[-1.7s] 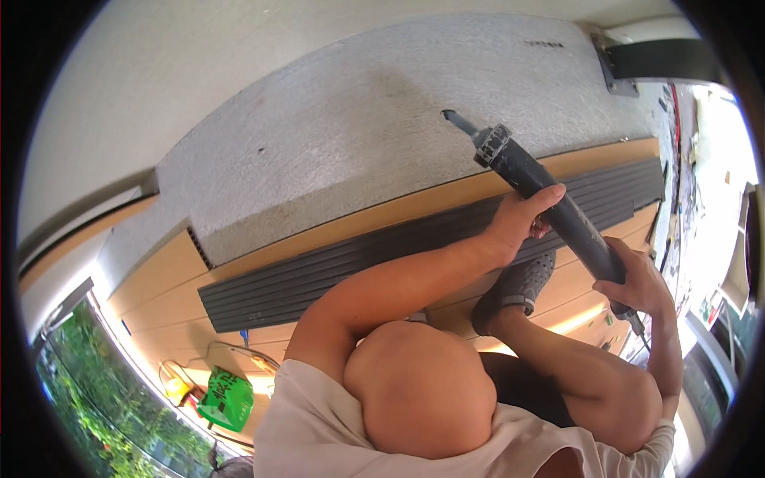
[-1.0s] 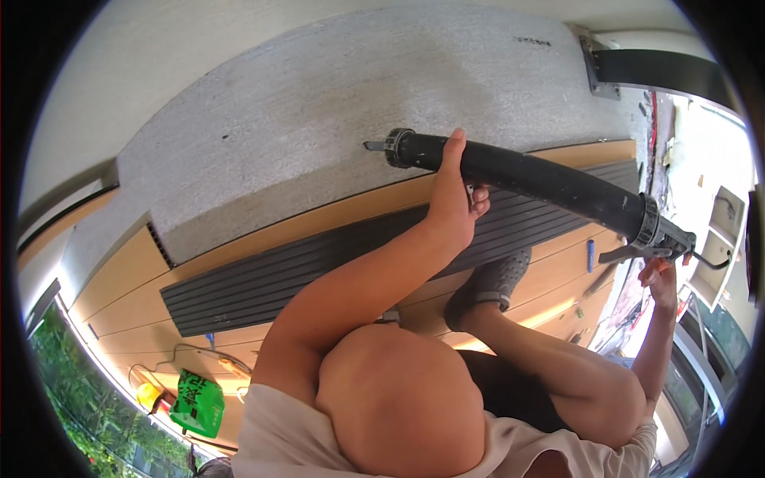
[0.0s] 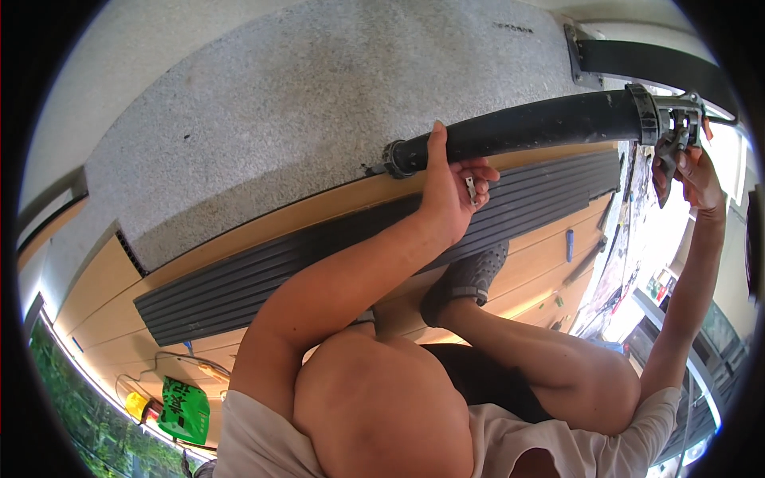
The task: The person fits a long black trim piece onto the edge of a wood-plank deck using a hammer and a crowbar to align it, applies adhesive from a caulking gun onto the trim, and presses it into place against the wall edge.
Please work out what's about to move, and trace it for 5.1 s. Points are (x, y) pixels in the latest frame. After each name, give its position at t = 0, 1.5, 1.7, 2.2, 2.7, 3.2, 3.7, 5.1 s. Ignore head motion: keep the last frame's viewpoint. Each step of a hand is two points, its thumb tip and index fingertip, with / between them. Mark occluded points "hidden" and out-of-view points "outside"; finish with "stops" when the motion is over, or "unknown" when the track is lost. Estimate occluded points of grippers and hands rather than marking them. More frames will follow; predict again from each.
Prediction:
black caulking gun with orange handle: (556, 122) (512, 182) (519, 152) (506, 85) (496, 76) (507, 78) stops
small metal deck clip: (471, 189) hidden (472, 160) (393, 136) (368, 148) (376, 161) (380, 165) (374, 167)
left hand: (432, 126)/(482, 164) (496, 125)/(487, 155) (486, 119)/(484, 141) (384, 145)/(393, 119) (356, 147)/(355, 144) (360, 160)/(357, 160) (366, 171)/(362, 168) (361, 170)/(362, 168)
right hand: (676, 152)/(661, 143) (551, 278)/(545, 259) (576, 257)/(567, 235) (588, 163)/(582, 157) (585, 146)/(588, 142) (500, 142)/(498, 127) (400, 163)/(394, 157) (388, 163)/(384, 160)

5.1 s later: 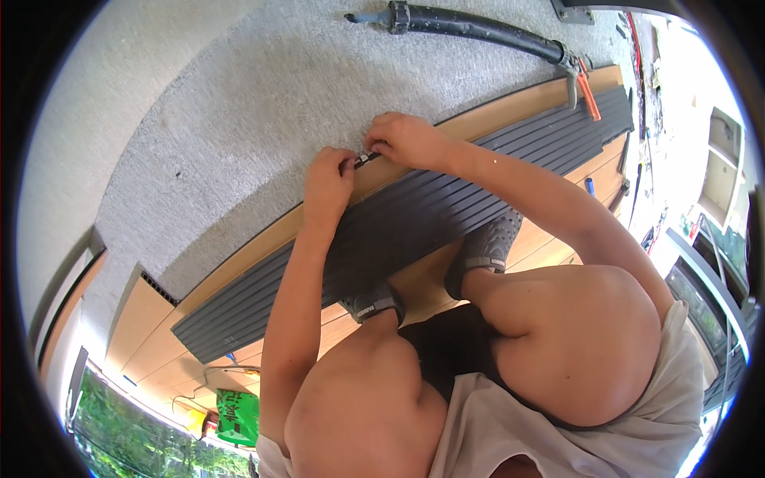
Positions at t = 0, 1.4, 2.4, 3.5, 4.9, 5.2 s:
claw hammer: (618, 197) (618, 197) (618, 197) (635, 209) (396, 89) (389, 96)
left hand: (352, 162)/(353, 159) (350, 165)/(353, 158) (276, 181)/(275, 168) (278, 211)/(277, 174) (288, 204)/(290, 164) (289, 204)/(291, 164)
right hand: (378, 148)/(374, 146) (376, 151)/(374, 149) (506, 79)/(503, 71) (626, 209)/(620, 215) (385, 105)/(369, 97) (379, 112)/(364, 106)

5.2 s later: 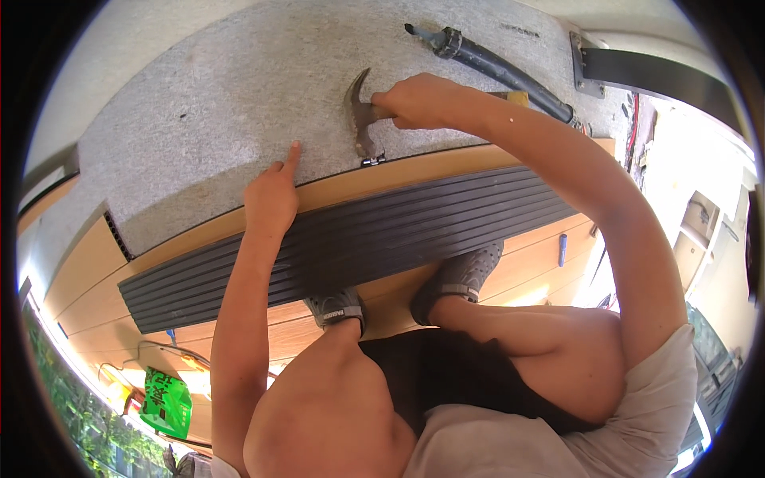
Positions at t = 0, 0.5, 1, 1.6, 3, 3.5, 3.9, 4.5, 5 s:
black caulking gun with orange handle: (512, 76) (512, 76) (512, 76) (512, 76) (512, 76) (522, 83) (476, 136) (135, 270) (140, 293)
claw hammer: (416, 106) (419, 107) (419, 89) (593, 194) (558, 250) (580, 248) stops
left hand: (280, 183)/(295, 144) (282, 182)/(294, 144) (283, 179)/(292, 142) (276, 185)/(284, 150) (476, 78)/(506, 67) (492, 83)/(514, 60) (422, 157)/(460, 101) (139, 278)/(111, 289) (147, 297)/(124, 308)
right hand: (400, 119)/(386, 109) (404, 119)/(392, 110) (413, 94)/(400, 77) (587, 171)/(589, 172) (570, 251)/(562, 250) (605, 211)/(600, 207) (646, 228)/(596, 179) (211, 356)/(203, 314) (188, 362)/(205, 353)

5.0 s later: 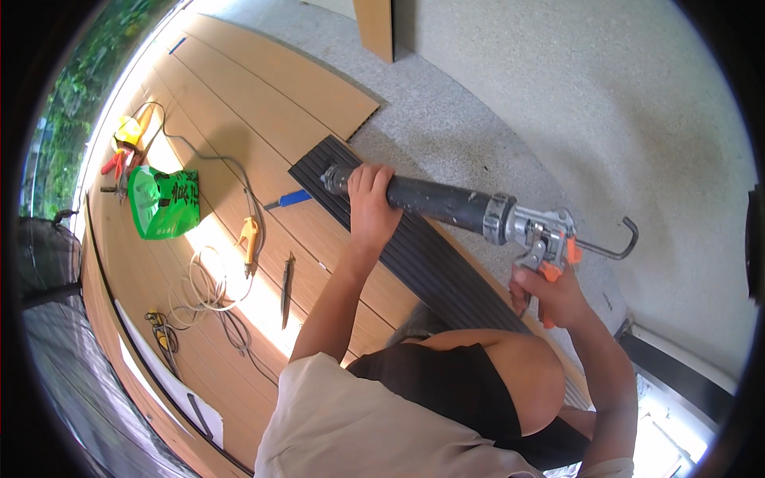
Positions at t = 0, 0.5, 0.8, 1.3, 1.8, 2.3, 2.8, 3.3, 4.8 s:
black caulking gun with orange handle: (452, 204) (498, 239) (502, 280) (534, 301) (550, 348) (543, 416) (545, 447) (556, 453) (577, 464)
left hand: (396, 193)/(394, 172) (443, 218)/(452, 196) (446, 256)/(459, 234) (492, 286)/(510, 263) (519, 341)/(542, 320) (529, 392)/(554, 378) (541, 410)/(554, 413) (538, 288)/(539, 284) (470, 240)/(475, 239)
right hand: (517, 276)/(522, 283) (556, 311)/(543, 311) (560, 342)/(558, 351) (596, 366)/(580, 367) (609, 405)/(589, 409) (583, 475)/(570, 471) outside outside outside

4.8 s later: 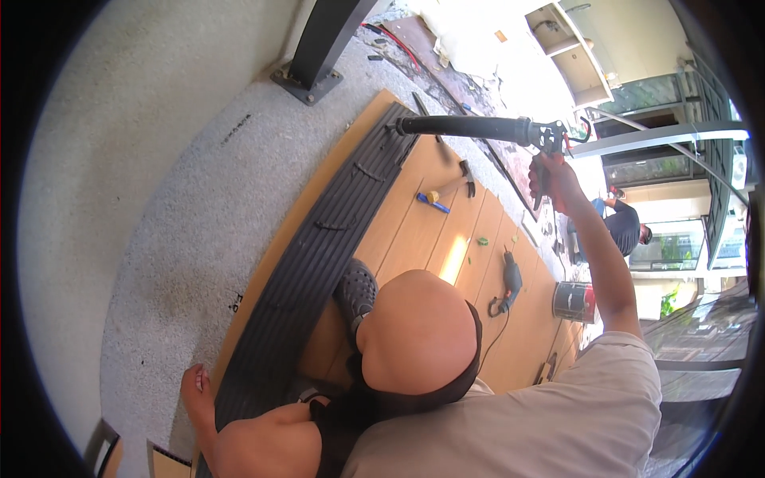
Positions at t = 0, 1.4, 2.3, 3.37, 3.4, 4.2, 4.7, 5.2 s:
black caulking gun with orange handle: (480, 127) (491, 132) (475, 187) (418, 225) (411, 225) (366, 263) (209, 379) (199, 412)
left hand: (203, 374)/(201, 366) (203, 382)/(201, 374) (213, 374)/(210, 367) (212, 399)/(208, 394) (213, 402)/(207, 397) (250, 423)/(245, 419) (226, 436)/(222, 411) (212, 437)/(207, 421)
right hand: (544, 154)/(536, 166) (559, 171)/(552, 180) (582, 211)/(580, 228) (576, 191)/(557, 175) (576, 179)/(556, 168) (528, 220)/(497, 170) (233, 356)/(265, 337) (217, 406)/(232, 377)

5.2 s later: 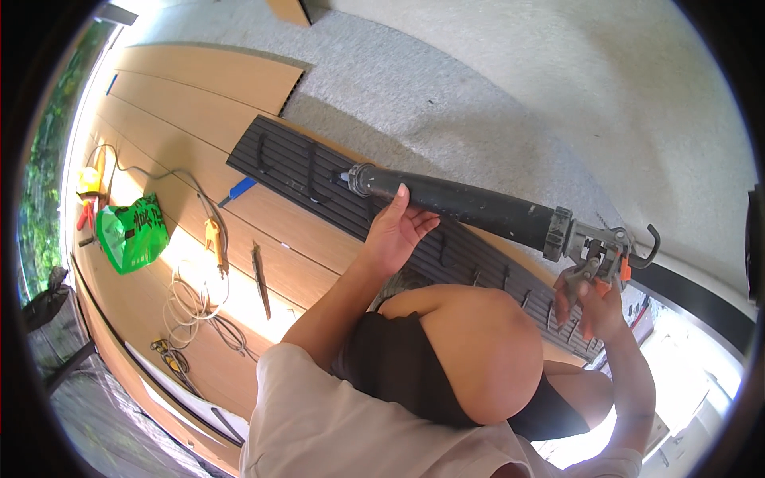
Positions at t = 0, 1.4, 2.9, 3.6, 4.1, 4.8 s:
black caulking gun with orange handle: (490, 210) (551, 160) (149, 217) (235, 315) (239, 314) (241, 260)
left hand: (400, 189)/(422, 190) (489, 123)/(509, 135) (182, 216)/(168, 217) (262, 321)/(250, 325) (255, 322)/(246, 326) (334, 235)/(338, 227)
right hand: (582, 285)/(563, 283) (587, 252)/(594, 243) (541, 248)/(535, 232) (544, 243)/(540, 227) (579, 257)/(578, 246) (544, 369)/(546, 365)

